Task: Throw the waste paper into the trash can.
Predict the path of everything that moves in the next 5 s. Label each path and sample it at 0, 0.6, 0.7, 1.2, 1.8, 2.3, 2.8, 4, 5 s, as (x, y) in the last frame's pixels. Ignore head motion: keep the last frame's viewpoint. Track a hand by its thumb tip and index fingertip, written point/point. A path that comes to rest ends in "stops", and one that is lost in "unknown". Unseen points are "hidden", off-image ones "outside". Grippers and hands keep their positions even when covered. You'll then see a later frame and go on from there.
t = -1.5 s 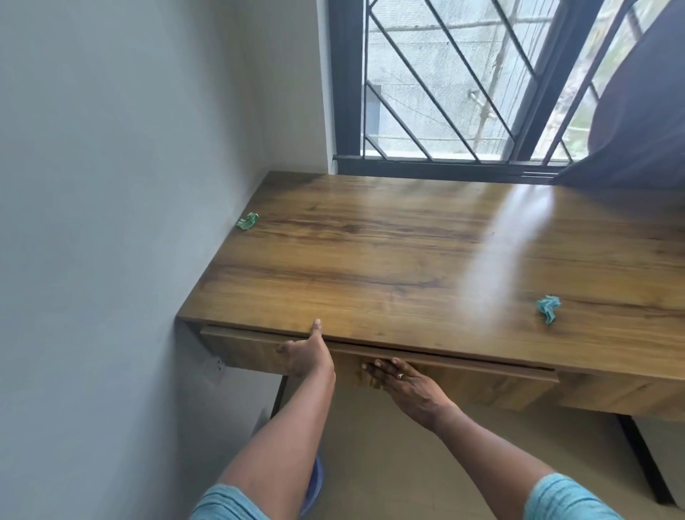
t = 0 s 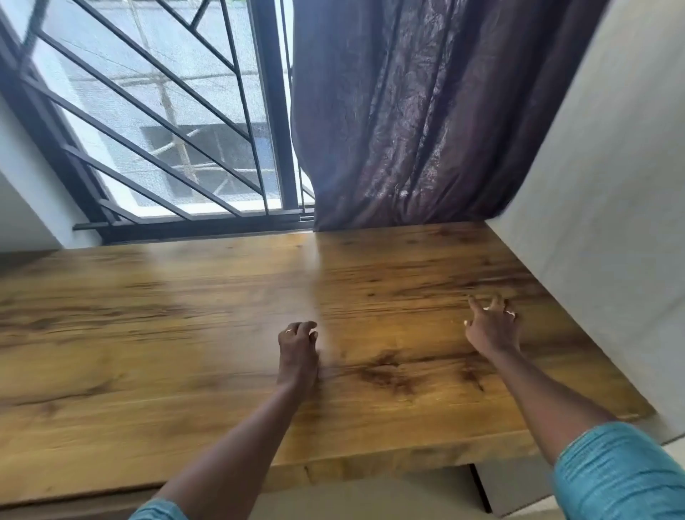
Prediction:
left hand: (309, 335)/(312, 325) (224, 377)/(219, 367) (185, 402)/(177, 384) outside outside outside outside outside outside
right hand: (468, 320)/(473, 297) (363, 318)/(357, 311) (307, 329)/(301, 320) outside outside outside outside outside outside

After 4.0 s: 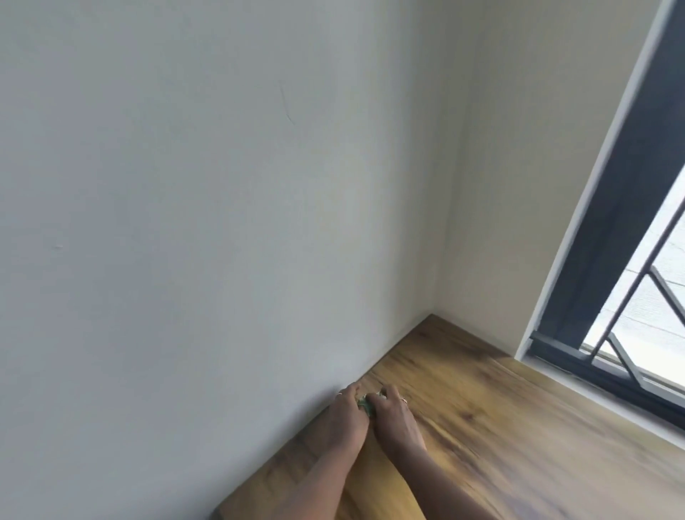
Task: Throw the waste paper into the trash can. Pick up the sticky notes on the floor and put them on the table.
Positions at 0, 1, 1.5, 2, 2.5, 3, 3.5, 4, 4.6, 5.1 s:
crumpled green paper: (366, 405) outside outside outside outside hidden hidden hidden hidden hidden
left hand: (359, 404)/(356, 380) outside outside outside unknown
right hand: (371, 406)/(364, 398) outside outside outside unknown

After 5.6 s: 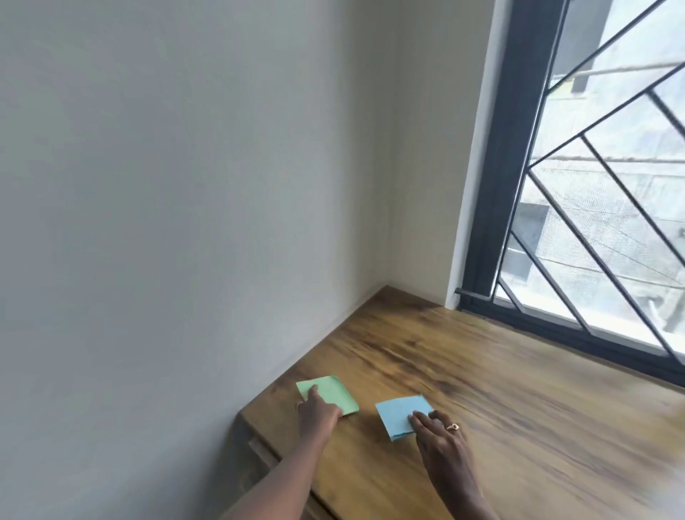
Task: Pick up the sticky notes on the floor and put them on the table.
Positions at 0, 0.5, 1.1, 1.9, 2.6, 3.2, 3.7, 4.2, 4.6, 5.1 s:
left hand: (337, 409)/(312, 385) (342, 404)/(317, 383) outside unknown
right hand: (416, 432)/(412, 426) (414, 443)/(417, 457) outside unknown

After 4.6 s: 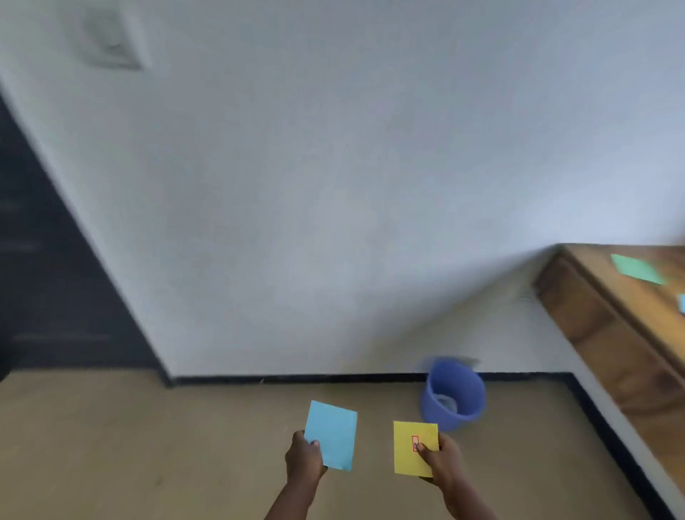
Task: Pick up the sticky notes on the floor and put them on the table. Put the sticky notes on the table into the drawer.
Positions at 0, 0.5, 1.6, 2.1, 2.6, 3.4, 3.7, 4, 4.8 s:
wooden desk drawer: (626, 370) (626, 370) (626, 370) (626, 370) (636, 413) (609, 424) (590, 427) (576, 428) (539, 439)
thick blue sticky note pad: (331, 435) (553, 336) outside stops
yellow sticky note pad: (415, 448) (620, 366) outside stops
left hand: (312, 447)/(309, 439) (533, 337)/(535, 333) outside (684, 369)/(676, 344) (675, 355)/(647, 318) (646, 355)/(612, 352) (571, 350)/(566, 350) (546, 352)/(546, 350) (498, 358)/(503, 357)
right hand: (416, 452)/(418, 442) (618, 365)/(628, 371) outside outside outside (643, 382)/(640, 387) (588, 391)/(588, 390) (561, 400)/(562, 396) (503, 400)/(498, 387)

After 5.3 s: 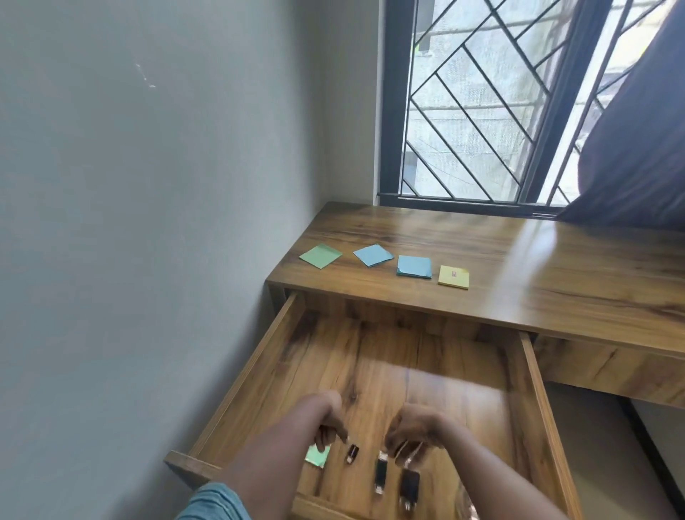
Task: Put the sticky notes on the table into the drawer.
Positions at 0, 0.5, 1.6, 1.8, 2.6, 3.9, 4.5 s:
green sticky note pad: (320, 255) (320, 255) (316, 274) (318, 282) (370, 340) (425, 410) (432, 415)
blue sticky note pad: (374, 254) (374, 254) (358, 270) (366, 279) (441, 357) (493, 425) (483, 417)
left hand: (343, 445)/(329, 444) (316, 277)/(306, 281) (313, 281)/(300, 274) (305, 283)/(295, 280) (363, 355)/(357, 347) (429, 412)/(413, 384) (405, 313)/(396, 295)
right hand: (386, 448)/(387, 452) (376, 291)/(381, 294) (360, 278)/(376, 265) (381, 280)/(387, 274) (453, 366)/(463, 359) (487, 442)/(489, 413) (467, 330)/(463, 315)

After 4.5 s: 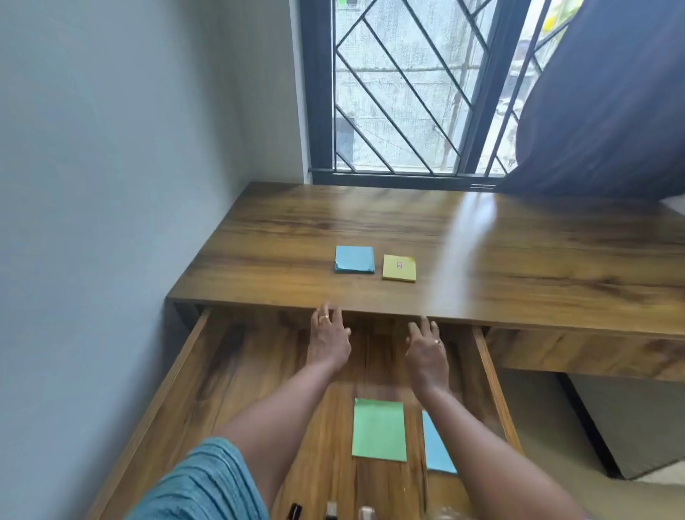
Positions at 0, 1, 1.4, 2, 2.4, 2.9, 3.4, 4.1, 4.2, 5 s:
thick blue sticky note pad: (354, 258) (353, 261) (343, 267) (262, 376) (243, 406) (234, 414) (225, 421) (222, 435) (222, 435) (228, 421)
yellow sticky note pad: (399, 268) (401, 270) (400, 288) (322, 378) (302, 411) (296, 420) (290, 424) (289, 428) stops
left hand: (346, 326)/(334, 303) (356, 271)/(340, 244) (331, 275)/(336, 244) (250, 379)/(251, 338) (223, 406)/(233, 368) (262, 423)/(250, 394) (254, 432)/(239, 400) outside/(238, 480) outside/(237, 486) (236, 445)/(232, 412)
right hand: (418, 339)/(413, 319) (384, 278)/(414, 269) (393, 298)/(401, 290) (317, 399)/(323, 386) (295, 431)/(304, 415) (290, 445)/(301, 426) (280, 438)/(289, 409) (241, 519)/(228, 489) outside/(227, 494) (282, 452)/(282, 421)

